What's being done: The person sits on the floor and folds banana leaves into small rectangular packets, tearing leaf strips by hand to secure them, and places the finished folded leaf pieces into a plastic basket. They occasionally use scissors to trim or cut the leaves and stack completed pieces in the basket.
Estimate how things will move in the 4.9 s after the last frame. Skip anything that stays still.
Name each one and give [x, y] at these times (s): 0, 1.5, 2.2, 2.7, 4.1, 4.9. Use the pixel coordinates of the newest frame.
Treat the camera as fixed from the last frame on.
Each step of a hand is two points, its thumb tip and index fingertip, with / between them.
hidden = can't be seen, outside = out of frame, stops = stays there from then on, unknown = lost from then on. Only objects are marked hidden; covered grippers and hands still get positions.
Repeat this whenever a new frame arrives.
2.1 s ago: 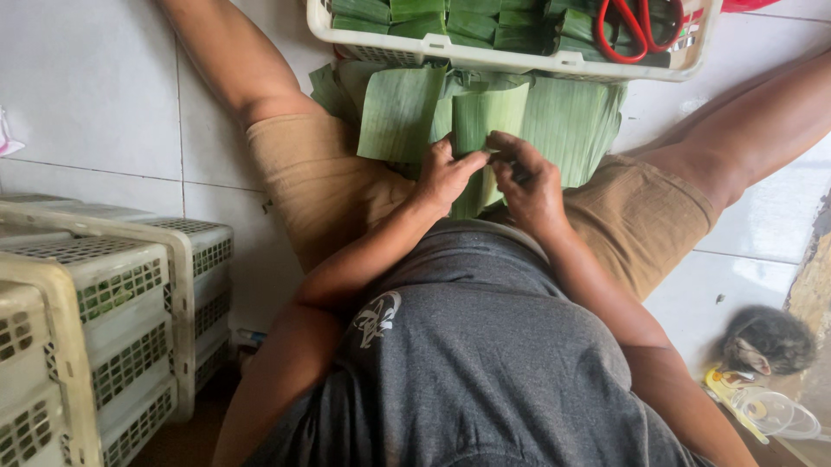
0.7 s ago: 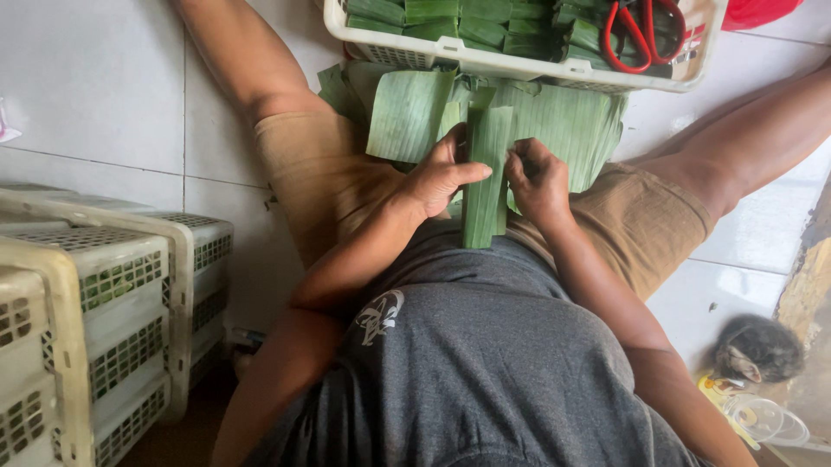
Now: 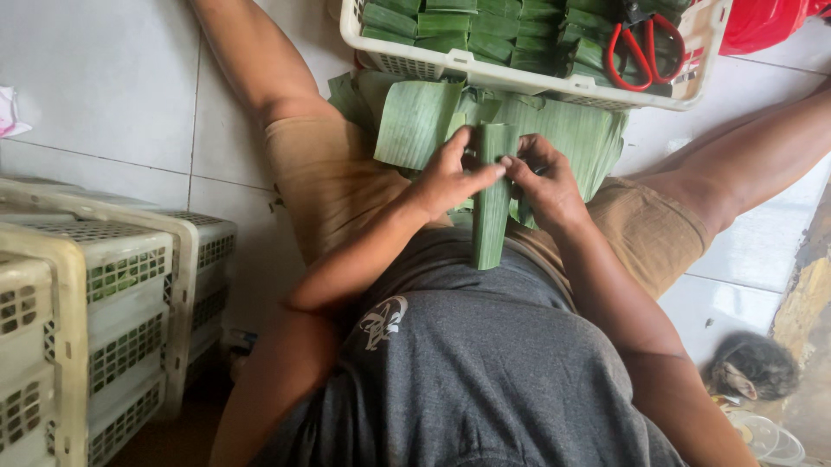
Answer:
green banana leaf wrapper: [492, 195] [485, 215] [460, 225] [451, 232] [495, 199] [485, 215]
small teal stapler: [530, 169] hidden [503, 214] [492, 208] [539, 177] [520, 202]
left hand: [498, 171]/[495, 140] [491, 165]/[488, 168] [484, 179]/[486, 183] [484, 189]/[481, 189] [498, 177]/[498, 160] [492, 190]/[486, 176]
right hand: [507, 160]/[510, 155] [504, 168]/[509, 167] [484, 222]/[502, 180] [479, 218]/[501, 199] [516, 173]/[520, 164] [497, 199]/[499, 189]

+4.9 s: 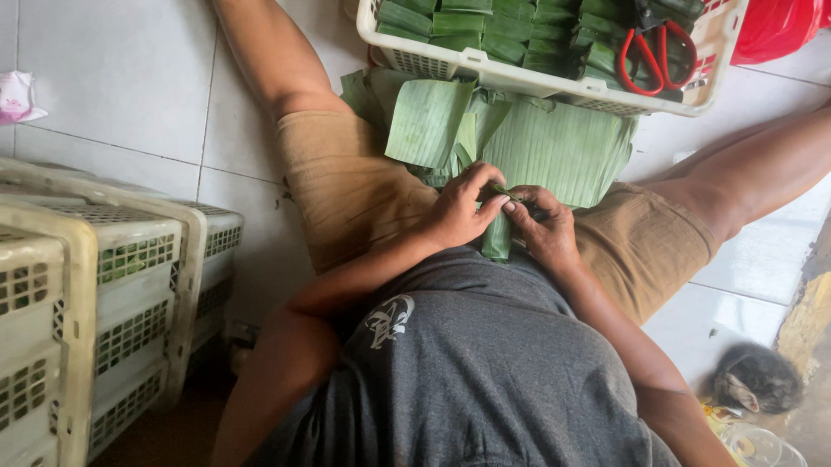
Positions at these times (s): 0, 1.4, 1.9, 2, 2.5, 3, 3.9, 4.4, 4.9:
green banana leaf wrapper: [497, 223] [476, 213] [472, 221] [472, 220] [469, 224] [419, 172] hidden hidden hidden
pale green banana leaf piece: [427, 122] [427, 122] [427, 122] [427, 122] [427, 122] [427, 122] [435, 111] [486, 142] [491, 155]
small teal stapler: [532, 211] [506, 207] [498, 213] [498, 213] [494, 214] [541, 188] [537, 180] [516, 183] hidden
left hand: [505, 199]/[501, 184] [485, 174]/[490, 181] [489, 190]/[486, 188] [490, 192]/[487, 188] [490, 194]/[484, 193] [408, 143]/[424, 150] [447, 124]/[424, 95] [480, 152]/[472, 153] [488, 149]/[500, 144]
right hand: [509, 207]/[512, 197] [496, 216]/[502, 189] [481, 225]/[501, 192] [482, 226]/[503, 193] [482, 220]/[499, 202] [527, 188]/[532, 173] [529, 181]/[535, 169] [496, 174]/[491, 175] [494, 182]/[493, 185]

